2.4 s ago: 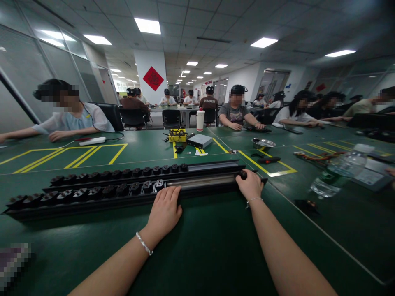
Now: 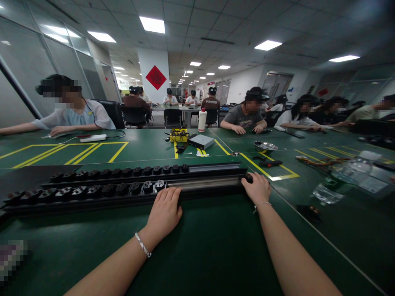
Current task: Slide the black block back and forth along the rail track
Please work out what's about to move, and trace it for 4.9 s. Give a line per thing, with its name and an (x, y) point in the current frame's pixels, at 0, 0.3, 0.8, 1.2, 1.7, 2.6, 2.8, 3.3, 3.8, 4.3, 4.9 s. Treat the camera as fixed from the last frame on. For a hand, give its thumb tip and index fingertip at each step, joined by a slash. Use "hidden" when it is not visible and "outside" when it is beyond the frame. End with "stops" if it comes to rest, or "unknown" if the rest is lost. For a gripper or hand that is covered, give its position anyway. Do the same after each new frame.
small black slider block: (249, 178) (250, 179) (250, 178) (251, 178) (252, 177) (253, 178) (254, 178) (255, 178) (257, 178) stops
right hand: (244, 179)/(248, 174) (245, 178)/(248, 174) (245, 178)/(249, 174) (246, 179)/(249, 174) (247, 178)/(250, 173) (248, 178)/(251, 173) (248, 178)/(252, 174) (250, 178)/(253, 174) (251, 178)/(254, 174) (252, 178)/(255, 174) (255, 178)/(258, 175)

